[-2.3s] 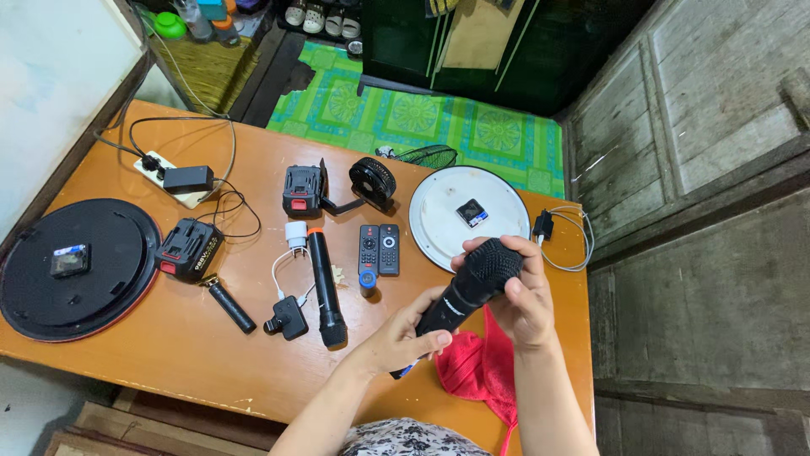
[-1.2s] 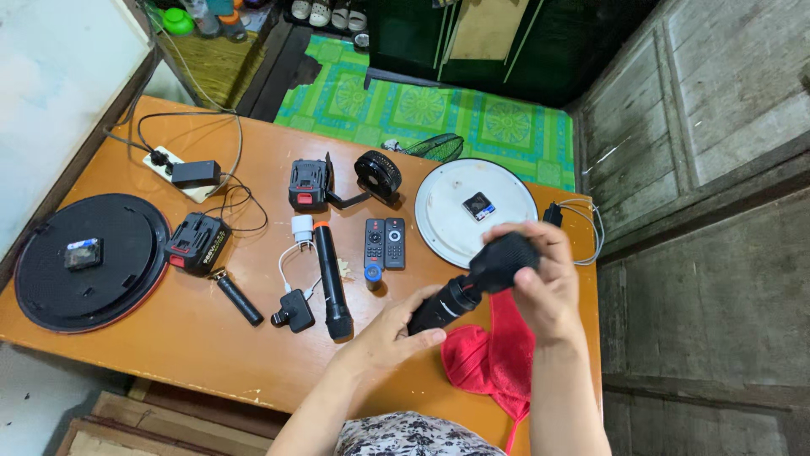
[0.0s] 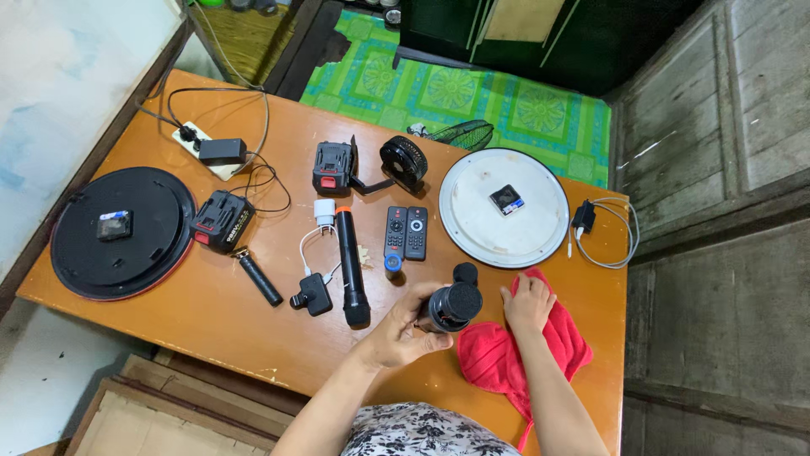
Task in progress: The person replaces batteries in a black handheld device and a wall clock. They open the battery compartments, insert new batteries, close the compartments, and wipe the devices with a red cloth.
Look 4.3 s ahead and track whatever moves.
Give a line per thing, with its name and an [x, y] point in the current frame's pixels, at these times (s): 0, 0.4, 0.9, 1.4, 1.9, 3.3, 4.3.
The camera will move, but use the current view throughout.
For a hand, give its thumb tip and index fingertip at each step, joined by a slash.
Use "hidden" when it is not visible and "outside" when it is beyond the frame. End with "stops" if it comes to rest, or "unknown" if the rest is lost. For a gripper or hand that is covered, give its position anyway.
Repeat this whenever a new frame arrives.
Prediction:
red cloth: [521, 346] [504, 359] [470, 340] [459, 345] [458, 346] [461, 345] [466, 347]
left hand: [447, 343]/[447, 292] [451, 338]/[451, 287] [451, 340]/[456, 289] [448, 328]/[447, 280] [449, 329]/[446, 281] [453, 326]/[447, 279] [443, 345]/[457, 294]
right hand: [503, 291]/[523, 275] [534, 298]/[535, 288] [486, 325]/[495, 320] [464, 323]/[465, 314] [464, 322]/[466, 315] [475, 316]/[479, 312] [484, 311]/[492, 309]

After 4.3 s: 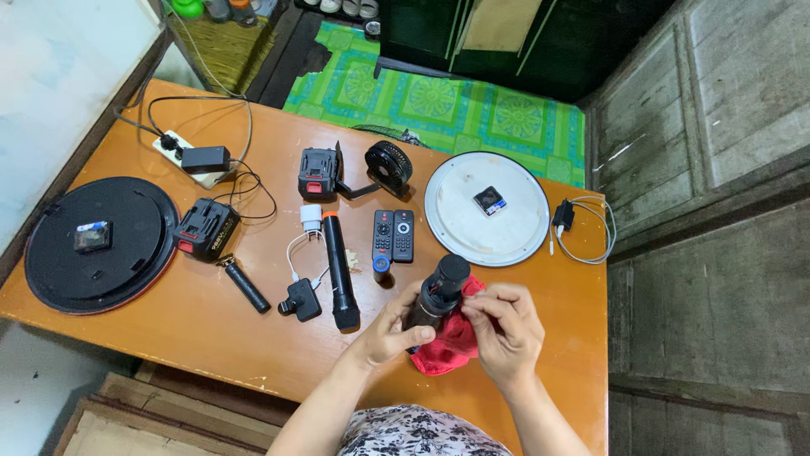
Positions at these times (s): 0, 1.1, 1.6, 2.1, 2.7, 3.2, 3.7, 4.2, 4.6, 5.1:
black wireless microphone body: [430, 305] [410, 288] [422, 298] [428, 303] [422, 304] [422, 310] stops
black mesh microphone grille head: hidden [447, 270] [512, 247] [492, 255] [468, 252] [471, 250] stops
red cloth: [452, 336] [483, 327] stops
left hand: [430, 336]/[441, 286] [418, 308]/[419, 268] [426, 325]/[431, 282] [433, 327]/[444, 285] [434, 312]/[445, 276] [435, 311]/[449, 280] [436, 313]/[452, 284] [440, 309]/[449, 280] [439, 309]/[452, 283] [442, 312]/[455, 283]
right hand: [468, 299]/[475, 296] [443, 286]/[449, 256] [525, 263]/[525, 214] [499, 279]/[502, 214] [479, 275]/[473, 206] [485, 272]/[473, 205] [490, 271]/[473, 206] [466, 255]/[473, 209] [496, 251]/[486, 198] [489, 258]/[483, 206]

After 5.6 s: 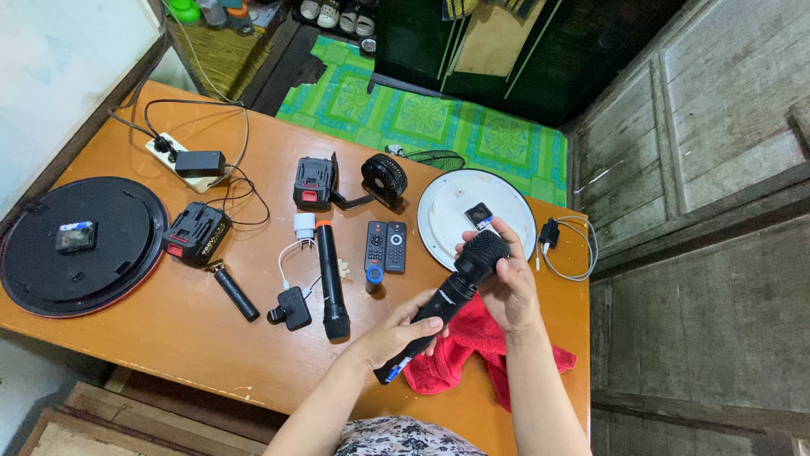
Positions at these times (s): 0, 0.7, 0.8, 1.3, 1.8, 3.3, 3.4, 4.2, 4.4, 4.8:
right hand: [501, 263]/[493, 220] [488, 275]/[484, 233] [481, 272]/[484, 232] [497, 261]/[483, 227] [506, 257]/[485, 236] [490, 263]/[491, 229] [502, 272]/[482, 231] [507, 272]/[484, 228] [491, 260]/[485, 234] [501, 260]/[484, 231]

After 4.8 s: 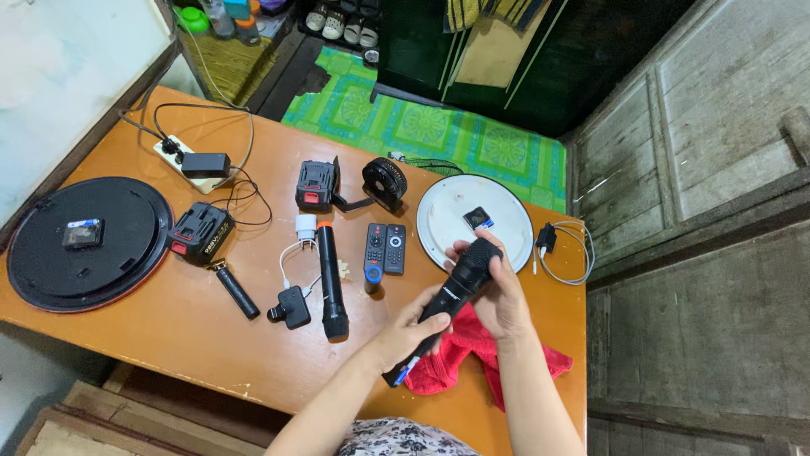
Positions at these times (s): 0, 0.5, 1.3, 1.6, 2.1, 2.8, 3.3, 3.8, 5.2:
black wireless microphone body: [433, 322] [441, 311] [442, 310] [439, 330] [444, 310] [447, 311] [446, 307] [438, 324] [429, 302]
black mesh microphone grille head: [477, 263] [478, 261] [479, 265] [486, 272] [477, 266] [482, 266] [482, 263] [479, 258] [393, 256]
left hand: [449, 318]/[456, 290] [452, 318]/[444, 280] [455, 318]/[447, 282] [447, 319]/[464, 306] [456, 320]/[449, 285] [457, 323]/[453, 287] [458, 319]/[449, 280] [446, 307]/[459, 301] [399, 241]/[396, 229]
right hand: [497, 261]/[482, 234] [477, 252]/[483, 238] [474, 252]/[482, 238] [515, 272]/[490, 227] [477, 253]/[481, 239] [482, 251]/[484, 242] [479, 250]/[485, 238] [498, 262]/[483, 228] [417, 319]/[433, 280]

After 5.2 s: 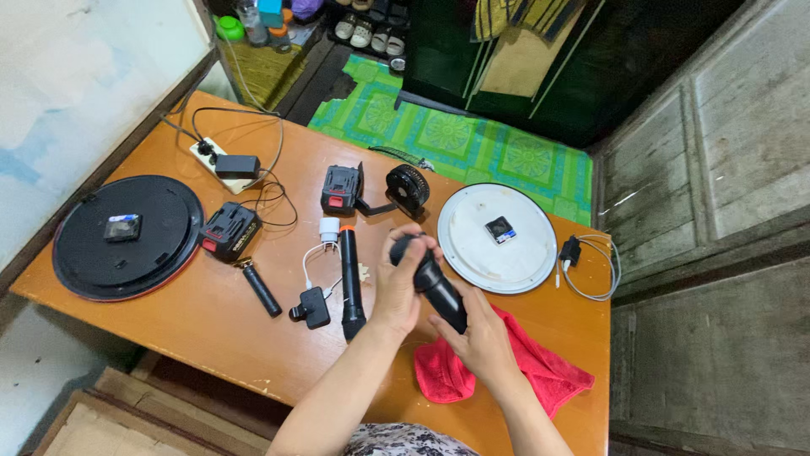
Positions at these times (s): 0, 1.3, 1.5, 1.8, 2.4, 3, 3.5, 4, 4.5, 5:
black wireless microphone body: [447, 304] [448, 340] [453, 324] [444, 308] [446, 305] [446, 329] [448, 335] [445, 319] [438, 321] [437, 320]
black mesh microphone grille head: [413, 257] [414, 268] [428, 250] [415, 253] [418, 253] [420, 259] [417, 268] [414, 260] [407, 263] [402, 290]
left hand: [419, 242]/[416, 230] [404, 257]/[412, 241] [413, 233]/[420, 217] [429, 238]/[415, 226] [425, 248]/[417, 225] [427, 255]/[423, 233] [430, 279]/[429, 249] [433, 259]/[425, 239] [426, 265]/[416, 246] [421, 285]/[385, 248]
right hand: [435, 321]/[452, 283] [449, 337]/[421, 331] [441, 314]/[428, 309] [422, 315]/[441, 298] [427, 316]/[448, 297] [422, 331]/[434, 321] [423, 350]/[428, 327] [420, 330]/[444, 316] [416, 339]/[430, 317] [430, 345]/[449, 321]

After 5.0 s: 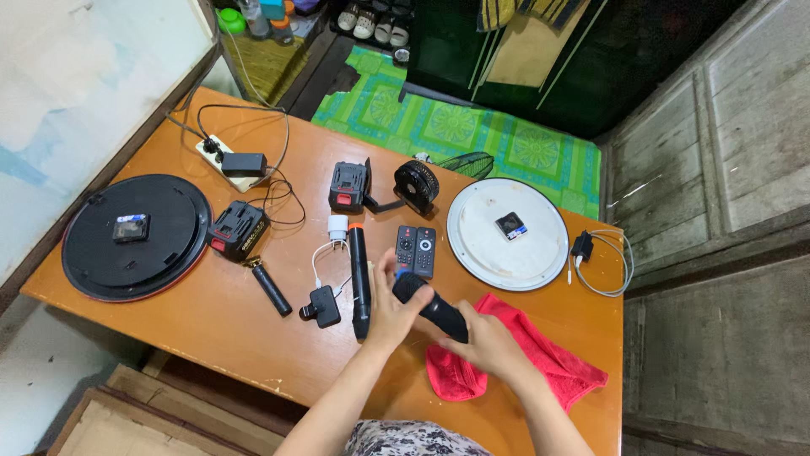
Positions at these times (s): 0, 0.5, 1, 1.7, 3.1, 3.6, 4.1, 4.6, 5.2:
black wireless microphone body: [448, 320] [454, 306] [400, 279] [424, 276] [466, 318] stops
black mesh microphone grille head: [411, 290] [412, 332] [398, 341] [410, 341] [428, 373] [430, 372] stops
black battery cover tube with blue end: [402, 271] [402, 271] hidden hidden [514, 259] stops
left hand: [432, 285]/[394, 248] [438, 344]/[430, 315] [403, 305]/[407, 276] [403, 286]/[424, 274] [451, 335]/[466, 306] [451, 325]/[472, 305] [455, 321]/[475, 302] stops
right hand: [441, 345]/[459, 321] [451, 331]/[441, 287] [466, 281]/[467, 292] [416, 291]/[408, 278] [529, 246]/[522, 222] [519, 258]/[518, 219] [546, 249]/[515, 223] [521, 263]/[511, 226] [548, 271]/[514, 236]

